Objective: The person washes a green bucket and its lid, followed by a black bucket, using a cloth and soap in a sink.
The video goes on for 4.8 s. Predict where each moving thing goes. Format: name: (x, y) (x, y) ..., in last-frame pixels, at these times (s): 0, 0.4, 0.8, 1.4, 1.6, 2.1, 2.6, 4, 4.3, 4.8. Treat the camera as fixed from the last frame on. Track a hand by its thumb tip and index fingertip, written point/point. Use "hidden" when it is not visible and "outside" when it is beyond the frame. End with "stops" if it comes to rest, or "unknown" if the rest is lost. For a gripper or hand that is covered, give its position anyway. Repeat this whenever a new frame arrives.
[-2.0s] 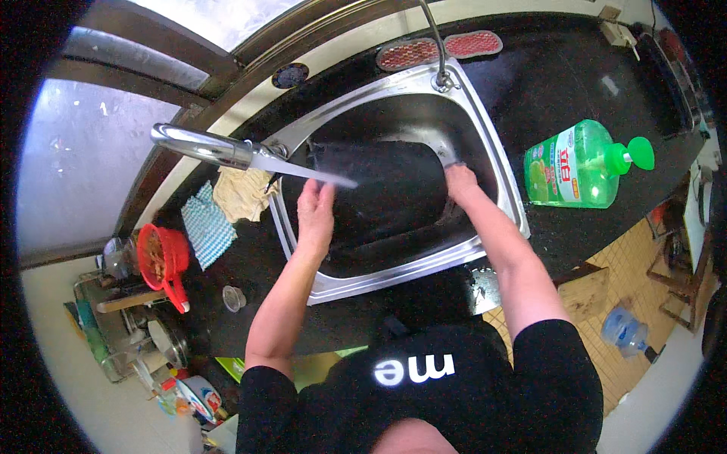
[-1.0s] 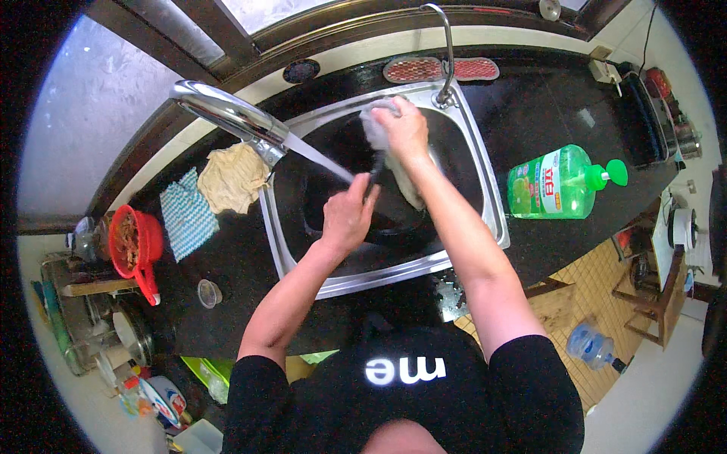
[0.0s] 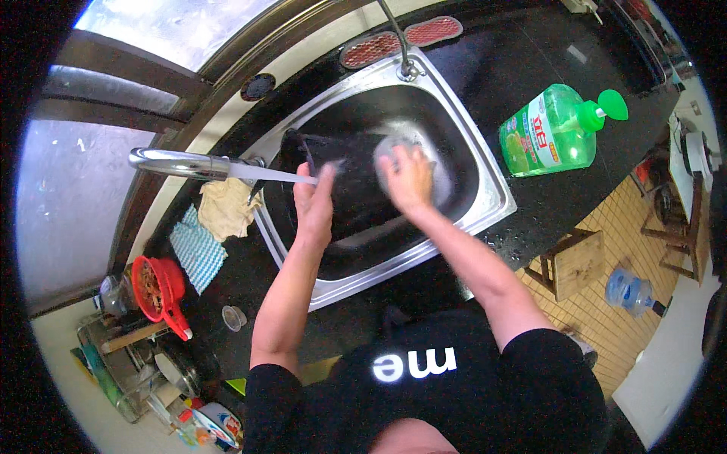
black plastic bucket: (352, 184) (338, 198) (347, 195) (348, 191) (335, 196) (352, 193) (343, 197) (350, 197) (341, 192) (360, 189)
grey dishcloth: (395, 157) (398, 168) (399, 163) (407, 154) (371, 174) (396, 158) (393, 156) (360, 182) (398, 184) (399, 203)
left hand: (329, 168)/(323, 161) (299, 174)/(296, 171) (338, 216)/(321, 203) (297, 163)/(303, 165) (282, 162)/(300, 165) (340, 200)/(328, 188) (300, 170)/(306, 171) (290, 162)/(305, 163) (268, 165)/(282, 165) (345, 151)/(339, 149)
right hand: (382, 160)/(393, 154) (382, 159)/(393, 152) (384, 158)/(396, 152) (395, 152)/(404, 146) (348, 196)/(354, 183) (386, 155)/(396, 149) (378, 155)/(384, 146) (354, 203)/(359, 189) (393, 182)/(406, 173) (399, 203)/(403, 190)

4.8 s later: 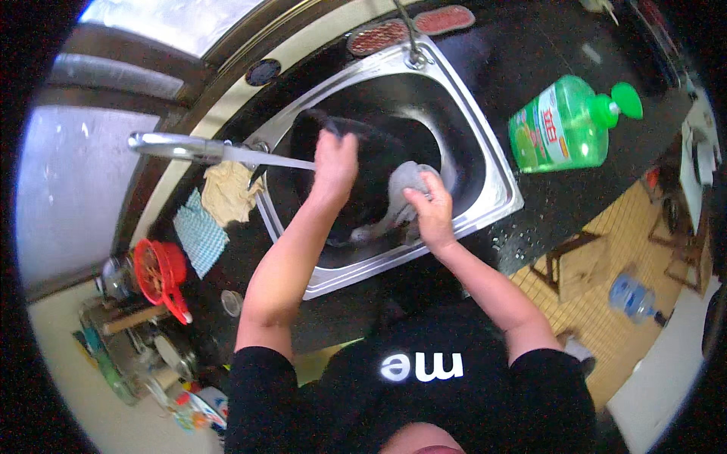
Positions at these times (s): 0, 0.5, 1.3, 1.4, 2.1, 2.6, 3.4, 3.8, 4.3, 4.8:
black plastic bucket: (366, 176) (329, 166) (365, 181) (367, 181) (361, 176) (371, 179) (380, 169) (386, 171) stops
grey dishcloth: (404, 193) (439, 159) (351, 163) (359, 164) (339, 166) (427, 183) (397, 209) (343, 177) (354, 206) (404, 122)
left hand: (352, 137)/(346, 135) (381, 212)/(378, 199) (319, 189)/(299, 166) (322, 187)/(303, 165) (310, 178)/(307, 170) (329, 179)/(316, 149) (332, 177)/(321, 157) (317, 169)/(325, 156) (348, 177)/(331, 146) (337, 182)/(328, 142)
right hand: (405, 192)/(409, 179) (447, 154)/(447, 143) (367, 154)/(360, 148) (371, 159)/(365, 155) (334, 174)/(337, 169) (432, 166)/(431, 158) (404, 216)/(404, 215) (333, 161)/(334, 162) (357, 231)/(352, 218) (418, 114)/(413, 110)

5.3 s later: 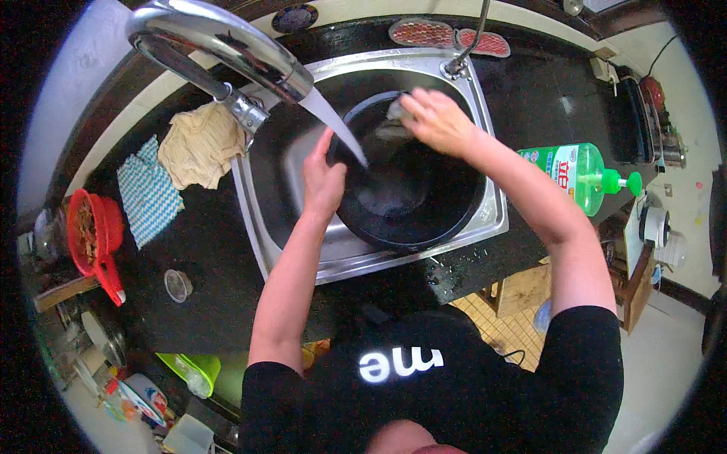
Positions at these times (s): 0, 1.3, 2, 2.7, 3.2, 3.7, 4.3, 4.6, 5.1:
black plastic bucket: (404, 173) (402, 171) (402, 171) (402, 171) (402, 171) (406, 160) (378, 173) (385, 173) (365, 174)
grey dishcloth: (396, 117) (385, 158) (407, 158) (398, 163) (389, 168) (314, 211) stops
left hand: (339, 169)/(339, 124) (371, 149)/(388, 146) (399, 152)/(373, 130) (446, 173)/(442, 173) (373, 179)/(352, 166) (270, 146)/(256, 150) (272, 151)/(261, 157) (310, 201)/(310, 198) (313, 210)/(297, 177)
right hand: (413, 127)/(410, 120) (386, 184)/(383, 127) (414, 128)/(417, 127) (429, 122)/(406, 131) (405, 145)/(384, 149) (408, 232)/(417, 224) (418, 147)/(434, 150) (458, 125)/(460, 135) (471, 141)/(456, 139)

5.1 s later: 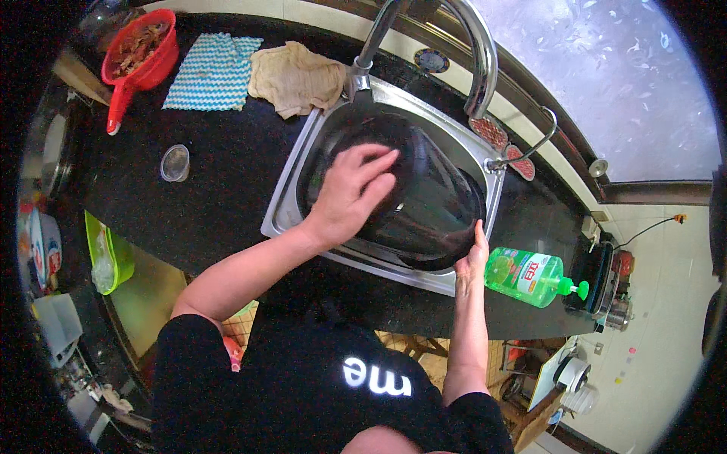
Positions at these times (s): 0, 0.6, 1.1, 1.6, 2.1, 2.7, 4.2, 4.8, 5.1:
black plastic bucket: (407, 193) (440, 193) (464, 196) (422, 183) (433, 176) (446, 161) (454, 191) (462, 188) (443, 179)
left hand: (390, 183)/(391, 156) (251, 179)/(259, 153) (203, 242)/(206, 223) (218, 360)/(220, 358) (241, 379)/(238, 376) (244, 412)/(248, 412) (261, 394)/(260, 390) (271, 394)/(269, 390) (269, 393)/(267, 390)
right hand: (479, 220)/(467, 214) (472, 248)/(458, 239) (473, 256)/(459, 239) (458, 243)/(438, 227) (463, 234)/(443, 220) (473, 221)/(458, 210) (472, 239)/(454, 227) (476, 230)/(457, 221) (500, 242)/(480, 225)

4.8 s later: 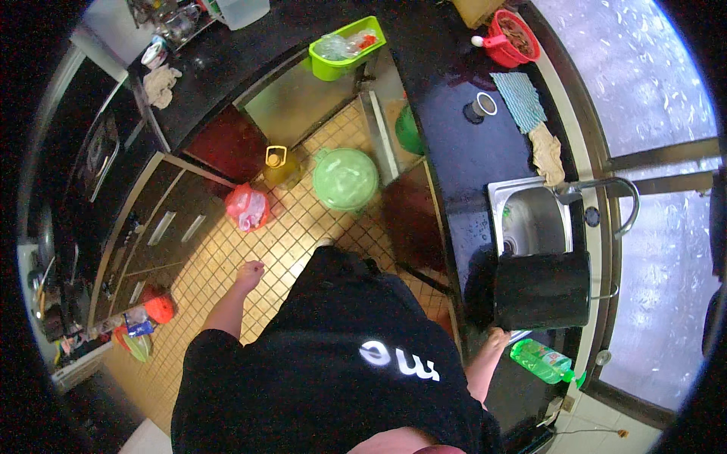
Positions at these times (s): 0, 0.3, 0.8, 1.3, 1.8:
black plastic bucket: (541, 291) (553, 268) (393, 183) (333, 204) (370, 189)
left hand: (262, 269)/(262, 266) (266, 266)/(265, 263) (257, 192)/(267, 187) (300, 249)/(283, 229) (324, 232)/(304, 196)
right hand: (526, 320)/(518, 308) (550, 325)/(542, 311) (428, 221)/(455, 215) (354, 262)/(359, 259) (383, 260)/(387, 257)

